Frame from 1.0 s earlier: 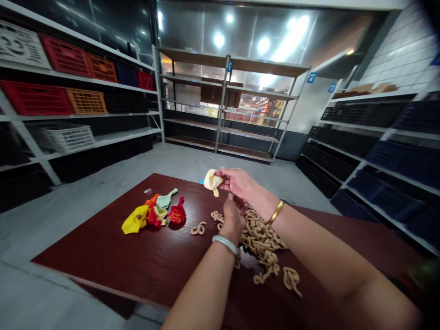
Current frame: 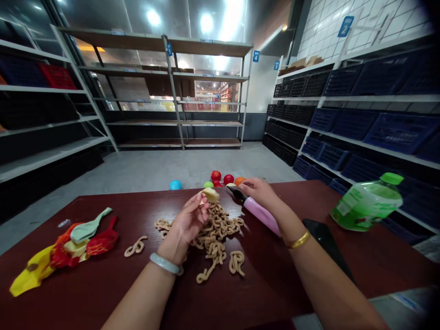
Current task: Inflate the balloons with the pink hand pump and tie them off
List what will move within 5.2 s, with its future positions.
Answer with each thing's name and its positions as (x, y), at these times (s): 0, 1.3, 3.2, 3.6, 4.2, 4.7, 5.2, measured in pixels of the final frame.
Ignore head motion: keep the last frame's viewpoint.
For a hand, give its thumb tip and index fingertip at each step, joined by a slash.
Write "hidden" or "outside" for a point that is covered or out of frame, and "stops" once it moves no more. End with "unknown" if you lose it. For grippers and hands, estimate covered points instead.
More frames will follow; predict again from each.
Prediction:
pale yellow balloon: (210, 194) (173, 201) (185, 192) (184, 196) (141, 184) (166, 190) (140, 189)
pink hand pump: (257, 210) (228, 209) (227, 215) (226, 214) (224, 210) stops
left hand: (202, 197)/(203, 196) (183, 190)/(188, 192) (199, 193)/(202, 189) (194, 192)/(199, 193) (167, 187)/(167, 192) (193, 192)/(191, 196) (173, 187)/(170, 193)
right hand: (237, 188)/(239, 190) (228, 218)/(231, 208) (222, 226)/(220, 216) unknown

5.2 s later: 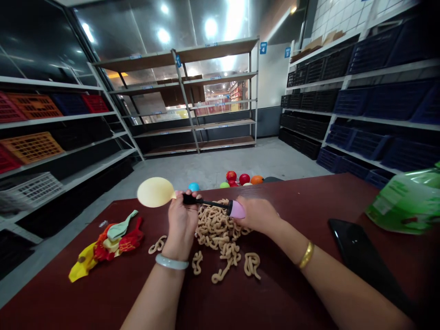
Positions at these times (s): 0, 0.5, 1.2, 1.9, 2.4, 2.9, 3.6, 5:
pale yellow balloon: (155, 192) (172, 195) (142, 198) (160, 195) (158, 195) (146, 197) (167, 196) (135, 201)
pink hand pump: (236, 210) (240, 211) (245, 204) (234, 213) (236, 215) (236, 214) (234, 216) (242, 211)
left hand: (184, 189)/(182, 195) (202, 193)/(201, 199) (180, 192)/(177, 196) (190, 194)/(193, 200) (190, 195)/(193, 202) (180, 192)/(181, 198) (205, 197)/(204, 203) (179, 192)/(181, 198)
right hand: (236, 216)/(240, 207) (240, 218)/(242, 208) (246, 209)/(248, 200) (235, 217)/(239, 209) (236, 221)/(241, 211) (237, 220)/(241, 210) (232, 223)/(237, 212) (244, 218)/(246, 208)

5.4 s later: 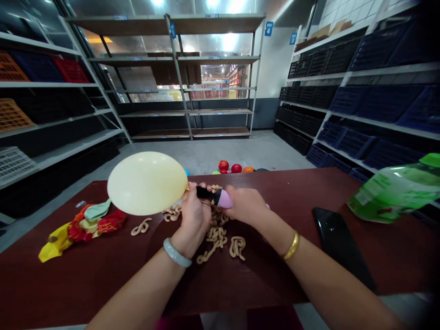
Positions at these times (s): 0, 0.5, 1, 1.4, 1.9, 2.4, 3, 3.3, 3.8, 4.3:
pale yellow balloon: (147, 183) (117, 178) (139, 175) (100, 177) (147, 170) (98, 179) (129, 174) (98, 180) (148, 173) (112, 173)
pink hand pump: (225, 199) (235, 193) (224, 198) (231, 196) (224, 199) (234, 193) (226, 198) (234, 193) (227, 200) (229, 196)
left hand: (197, 181)/(196, 185) (163, 175)/(168, 178) (193, 178)/(192, 183) (156, 174)/(159, 178) (197, 181)/(195, 186) (160, 174)/(163, 178) (186, 176)/(185, 182) (157, 174)/(162, 178) (199, 182)/(197, 186) (170, 175)/(172, 178)
right hand: (223, 206)/(227, 195) (235, 200)/(238, 190) (223, 204)/(228, 194) (233, 201)/(236, 194) (222, 206)/(227, 197) (233, 201)/(237, 192) (225, 204)/(230, 195) (234, 201)/(238, 192) (225, 208)/(231, 197) (228, 203)/(232, 194)

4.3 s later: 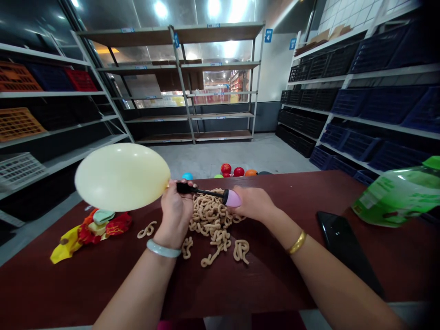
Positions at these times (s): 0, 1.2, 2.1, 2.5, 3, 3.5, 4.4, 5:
pale yellow balloon: (122, 177) (125, 171) (151, 175) (130, 174) (123, 185) (138, 177) (153, 175) (153, 169)
left hand: (175, 179)/(177, 182) (179, 178)/(180, 183) (205, 186)/(205, 191) (181, 179)/(182, 184) (178, 179)/(181, 184) (197, 182)/(197, 186) (203, 186)/(204, 189) (194, 185)/(195, 187)
right hand: (232, 207)/(236, 197) (230, 208)/(235, 198) (230, 211)/(234, 201) (233, 207)/(237, 198) (240, 205)/(244, 196) (228, 208)/(233, 199) (230, 210)/(234, 199) (228, 211)/(221, 194)

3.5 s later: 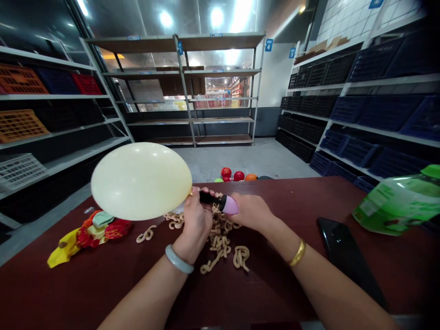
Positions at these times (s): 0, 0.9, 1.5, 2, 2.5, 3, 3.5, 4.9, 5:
pale yellow balloon: (141, 181) (155, 179) (156, 172) (159, 156) (142, 162) (162, 156) (155, 155) (180, 160) (174, 162)
pink hand pump: (231, 205) (233, 207) (232, 211) (252, 197) (274, 208) (267, 207) stops
tan curly tie: hidden hidden hidden hidden hidden hidden (207, 182) (194, 187) (189, 187)
left hand: (199, 186)/(199, 191) (204, 190)/(206, 194) (195, 189)/(197, 192) (187, 185)/(187, 186) (181, 183)/(181, 185) (176, 188)/(174, 196) (187, 183)/(185, 187) (199, 187)/(195, 192) (199, 188)/(195, 194)
right hand: (228, 213)/(234, 204) (230, 216)/(235, 204) (229, 217)/(222, 199) (252, 203)/(249, 191) (238, 192)/(237, 189) (206, 194)/(205, 195) (207, 169)/(207, 170) (198, 186)/(200, 188) (185, 183)/(185, 184)

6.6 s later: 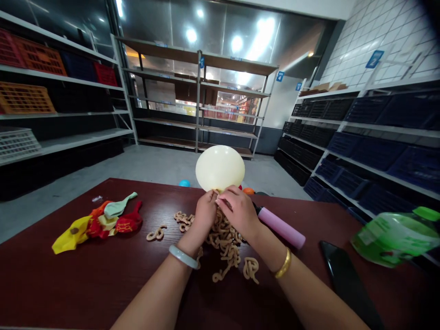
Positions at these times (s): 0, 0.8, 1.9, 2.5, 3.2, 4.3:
pale yellow balloon: (220, 168) (223, 165) (223, 165) (226, 165) (232, 166) (223, 162)
tan curly tie: (219, 196) (230, 205) stops
left hand: (220, 193)/(220, 198) (230, 204)/(233, 208) (232, 203)/(233, 209) (235, 200)/(236, 202) stops
right hand: (220, 199)/(218, 203) (233, 202)/(233, 204) (238, 200)/(236, 202) (236, 198)/(235, 199) stops

